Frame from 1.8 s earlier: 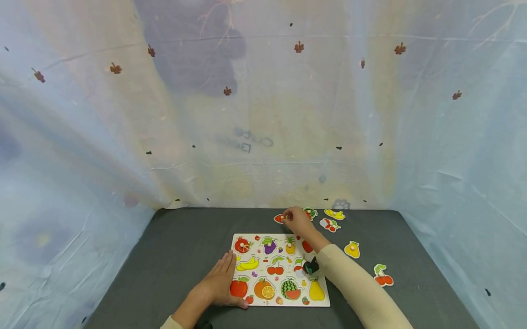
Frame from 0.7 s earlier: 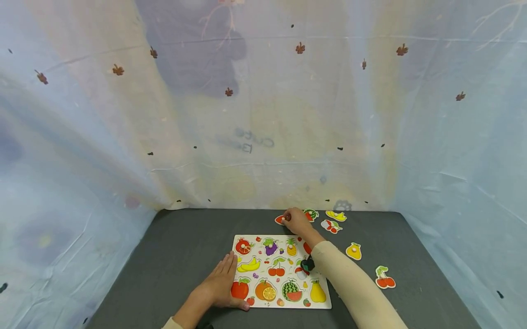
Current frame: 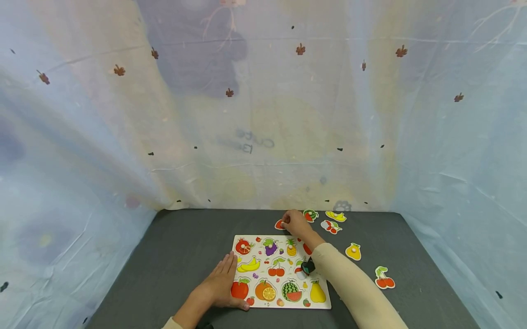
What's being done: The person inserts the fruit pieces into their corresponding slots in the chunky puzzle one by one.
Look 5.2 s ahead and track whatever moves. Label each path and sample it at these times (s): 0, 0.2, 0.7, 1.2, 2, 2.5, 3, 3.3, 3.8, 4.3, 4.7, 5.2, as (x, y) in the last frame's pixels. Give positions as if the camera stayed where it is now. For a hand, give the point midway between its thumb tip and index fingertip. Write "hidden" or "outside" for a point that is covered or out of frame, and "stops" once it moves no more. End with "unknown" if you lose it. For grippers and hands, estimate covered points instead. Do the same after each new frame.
red strawberry puzzle piece: (282, 224) (283, 224) (283, 223) (287, 223) (298, 228) (305, 232) (309, 238) (310, 243) stops
right hand: (278, 225) (278, 225) (279, 224) (283, 225) (295, 228) (302, 233) (307, 239) (307, 244) (306, 246) stops

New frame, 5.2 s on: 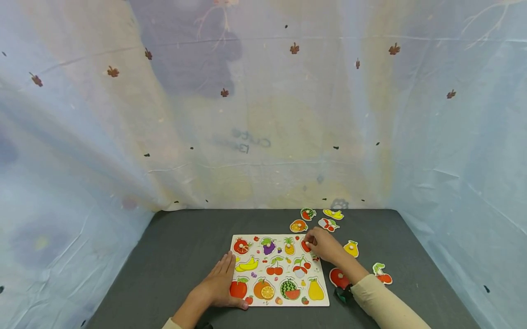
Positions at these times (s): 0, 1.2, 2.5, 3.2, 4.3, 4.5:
right hand: (303, 246) (312, 244) (329, 216) stops

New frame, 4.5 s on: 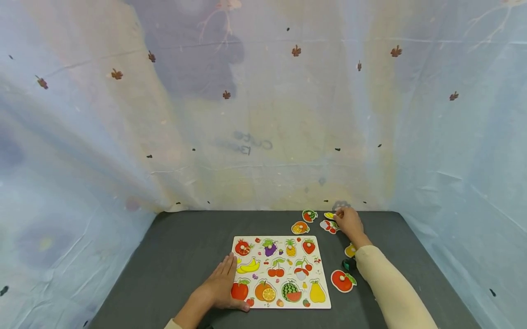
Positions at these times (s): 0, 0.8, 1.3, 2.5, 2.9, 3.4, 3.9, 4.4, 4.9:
yellow banana puzzle piece: (333, 217) (321, 218) (311, 222) (282, 242) (272, 248) (263, 254) (256, 260) (251, 265) (249, 267)
right hand: (333, 218) (320, 219) (310, 224) (280, 244) (271, 250) (261, 254) (255, 260) (249, 264) (247, 267)

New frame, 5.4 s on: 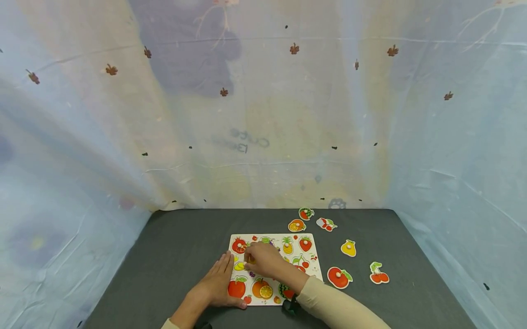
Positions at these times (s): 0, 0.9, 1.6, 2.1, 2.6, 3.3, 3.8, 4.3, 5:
right hand: (242, 266) (252, 262) (274, 256) (296, 257) (320, 257) (356, 261) (371, 269) (373, 273) (373, 274)

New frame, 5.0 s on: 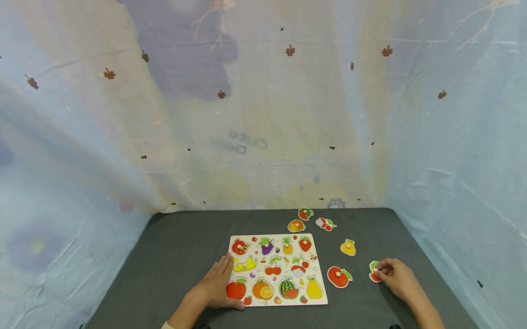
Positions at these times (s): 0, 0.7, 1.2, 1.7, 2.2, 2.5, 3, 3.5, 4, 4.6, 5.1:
red cherries puzzle piece: (378, 272) (361, 261) (343, 258) (329, 256) (316, 256) (306, 258) (292, 263) (281, 265) (276, 266) stops
right hand: (373, 273) (357, 263) (340, 259) (325, 257) (312, 258) (302, 260) (288, 263) (278, 265) (272, 267) stops

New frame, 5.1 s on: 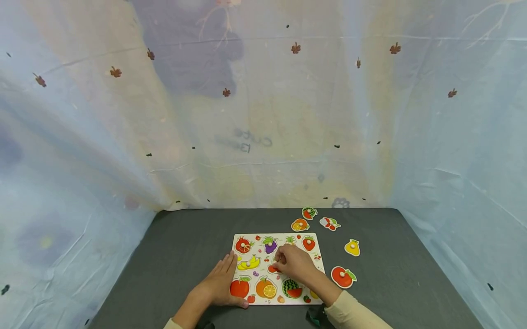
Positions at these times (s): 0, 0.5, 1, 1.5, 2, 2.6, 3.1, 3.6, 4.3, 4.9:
right hand: (271, 267) (275, 267) (285, 265) (302, 249) (315, 237) (325, 227) (328, 224) stops

